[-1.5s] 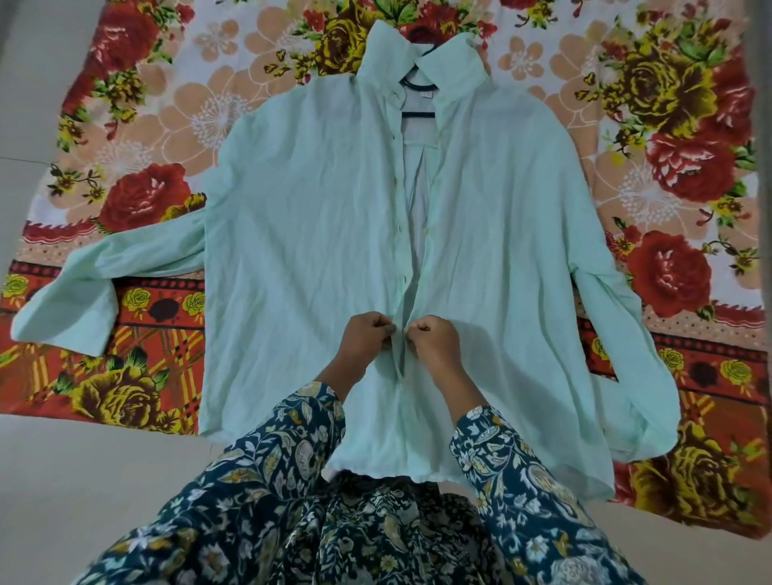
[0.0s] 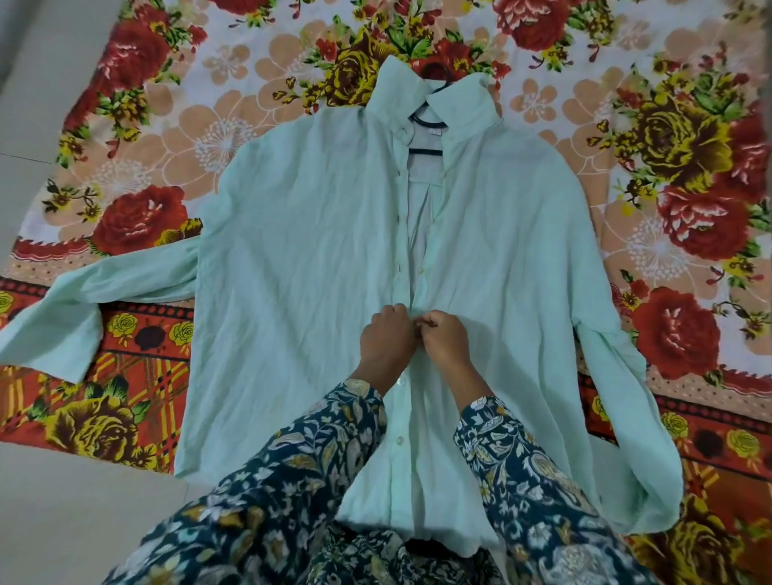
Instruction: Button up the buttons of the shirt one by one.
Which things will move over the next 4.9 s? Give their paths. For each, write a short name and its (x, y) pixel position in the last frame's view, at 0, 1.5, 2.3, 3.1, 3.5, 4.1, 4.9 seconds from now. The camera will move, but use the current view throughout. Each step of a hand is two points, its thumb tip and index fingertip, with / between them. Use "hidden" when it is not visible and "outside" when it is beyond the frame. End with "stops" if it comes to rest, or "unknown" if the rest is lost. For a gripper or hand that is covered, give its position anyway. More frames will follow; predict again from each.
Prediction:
mint green button-up shirt: (404, 302) (402, 308) (402, 309) (403, 307) (407, 303) (404, 290) (400, 284)
left hand: (402, 318)/(396, 315) (400, 321)/(396, 323) (392, 260)/(394, 266) (395, 265)/(402, 264) (400, 251)/(397, 253) (395, 208)/(397, 212) (394, 202)/(401, 196)
right hand: (423, 322)/(413, 325) (406, 316)/(402, 321) (418, 266)/(415, 268) (401, 253)/(405, 257) (433, 255)/(425, 252) (432, 213)/(427, 213) (413, 199)/(409, 194)

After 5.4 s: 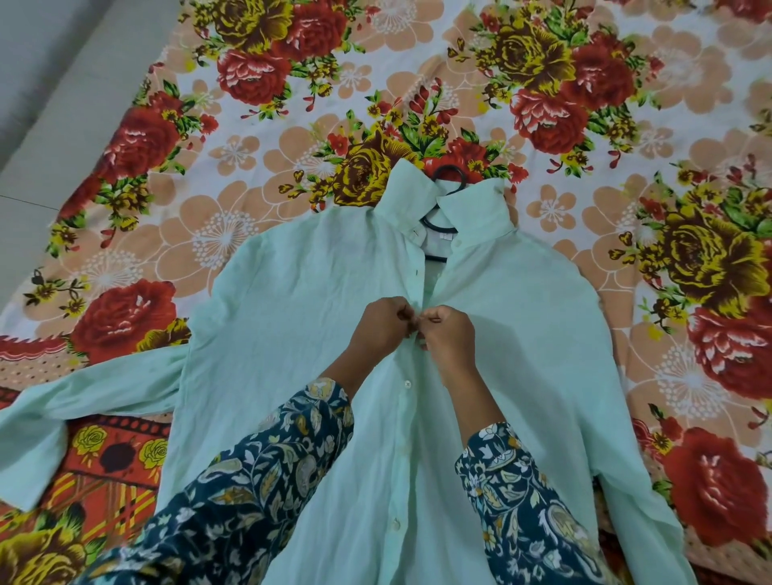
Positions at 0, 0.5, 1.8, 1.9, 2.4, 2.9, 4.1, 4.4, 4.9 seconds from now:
mint green button-up shirt: (404, 416) (404, 414) (413, 389) (413, 387) (411, 383) stops
left hand: (405, 323)/(412, 323) (406, 323)/(416, 316) (420, 270)/(410, 263) (407, 267)/(407, 266) (417, 264)/(409, 265) (415, 256)/(418, 264) (421, 270)/(423, 265) (422, 266)/(422, 267) (417, 261)/(419, 267)
right hand: (417, 317)/(414, 320) (424, 325)/(419, 323) (441, 272)/(442, 272) (447, 271)/(446, 272) (440, 271)/(434, 262) (432, 267)/(430, 261) (427, 265)/(427, 259) (436, 262)/(430, 261) (432, 267)/(434, 260)

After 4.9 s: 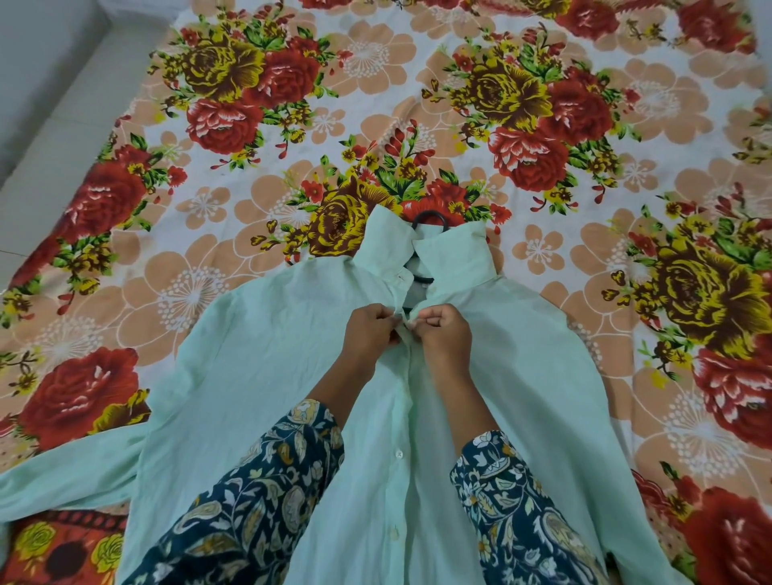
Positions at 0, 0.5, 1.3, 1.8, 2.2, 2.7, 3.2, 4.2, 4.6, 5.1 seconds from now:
mint green button-up shirt: (398, 454) (398, 454) (399, 455) (401, 455) (398, 448) (400, 427) (399, 427) (399, 427) (395, 456) (395, 456)
left hand: (398, 317)/(400, 326) (394, 318)/(410, 312) (410, 321)/(407, 325) (414, 317)/(410, 323) (414, 275)/(401, 270) (406, 264)/(409, 268) (403, 276)/(407, 273) (416, 281)/(416, 281) (379, 280)/(389, 283) (161, 476)/(175, 489)
right hand: (415, 323)/(416, 315) (412, 313)/(415, 310) (417, 318)/(424, 313) (422, 319)/(430, 313) (438, 284)/(438, 284) (426, 274)/(427, 270) (420, 277)/(420, 271) (426, 273)/(424, 276) (443, 287)/(431, 288) (267, 464)/(253, 468)

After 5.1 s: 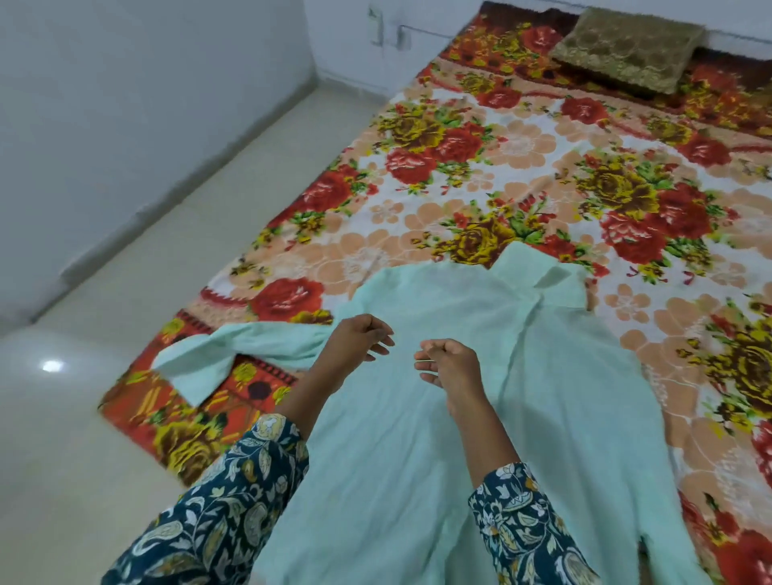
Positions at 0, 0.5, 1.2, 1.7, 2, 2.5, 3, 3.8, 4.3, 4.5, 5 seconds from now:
mint green button-up shirt: (452, 452) (452, 452) (457, 403) (479, 416) (469, 416) (472, 426) (475, 423) (464, 420) (458, 426) (458, 426) (453, 432)
left hand: (381, 328)/(393, 333) (125, 410)/(134, 403) (182, 412)/(189, 404) (182, 402)/(168, 391) (181, 387)/(176, 391) (204, 404)/(220, 395) (225, 404)/(237, 410) (209, 393)/(206, 399) (218, 395)/(214, 401) (217, 395)/(211, 402) (206, 401)/(211, 402)
right hand: (429, 348)/(421, 348) (210, 405)/(196, 408) (197, 372)/(204, 372) (243, 393)/(248, 406) (223, 397)/(220, 423) (236, 413)/(250, 398) (244, 405)/(249, 406) (245, 386)/(249, 398) (225, 389)/(230, 396) (227, 388)/(233, 403) (222, 381)/(211, 393)

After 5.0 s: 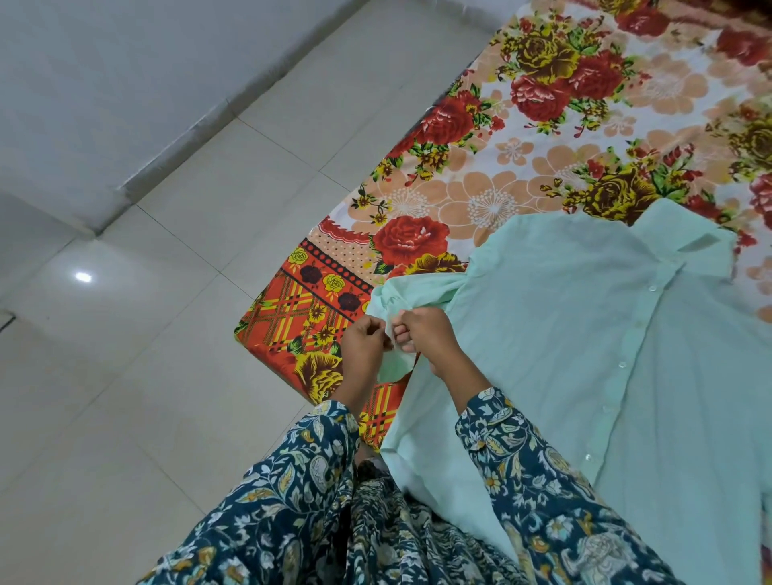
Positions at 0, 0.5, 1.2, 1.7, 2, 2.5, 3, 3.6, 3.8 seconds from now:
mint green button-up shirt: (603, 386) (598, 389) (596, 414) (596, 414) (600, 427) (662, 444) (677, 450) (702, 462) (699, 465)
left hand: (379, 332)/(389, 334) (388, 320)/(389, 326) (432, 321)/(437, 326) (749, 532)/(750, 541) outside outside outside outside outside
right hand: (402, 315)/(391, 325) (395, 325)/(397, 325) (481, 355)/(476, 346) outside outside outside outside outside outside

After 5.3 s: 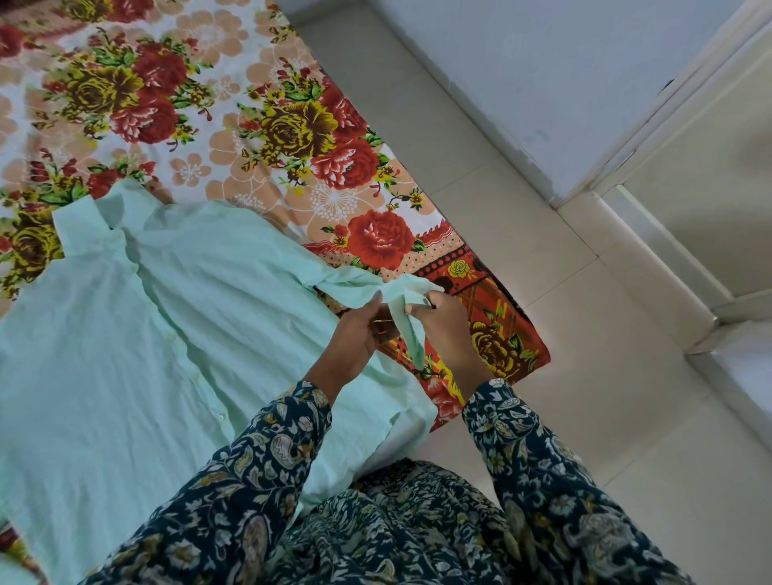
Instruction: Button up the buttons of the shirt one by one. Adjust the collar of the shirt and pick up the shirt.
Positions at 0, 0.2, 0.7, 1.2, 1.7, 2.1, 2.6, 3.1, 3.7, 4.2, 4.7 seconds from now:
mint green button-up shirt: (191, 380) (190, 380) (191, 377) (190, 378) (192, 377) (198, 384) (198, 384) (184, 326) (189, 304) (192, 313) (190, 311)
left hand: (382, 297)/(402, 306) (394, 315)/(395, 315) (402, 310)/(402, 317) (407, 312)/(407, 318) (411, 316)/(412, 322) (326, 317)/(329, 323) (69, 328)/(85, 326) (44, 210)/(49, 204) (73, 211)/(40, 214) (49, 238)/(55, 234) (50, 229)/(60, 231)
right hand: (409, 305)/(418, 315) (406, 311)/(412, 317) (418, 302)/(435, 297) (431, 307)/(429, 314) (419, 316)/(425, 325) (378, 315)/(371, 317) (167, 308)/(155, 311) (97, 189)/(101, 191) (97, 185)/(115, 186) (137, 185)/(146, 187) (151, 189)/(143, 193)

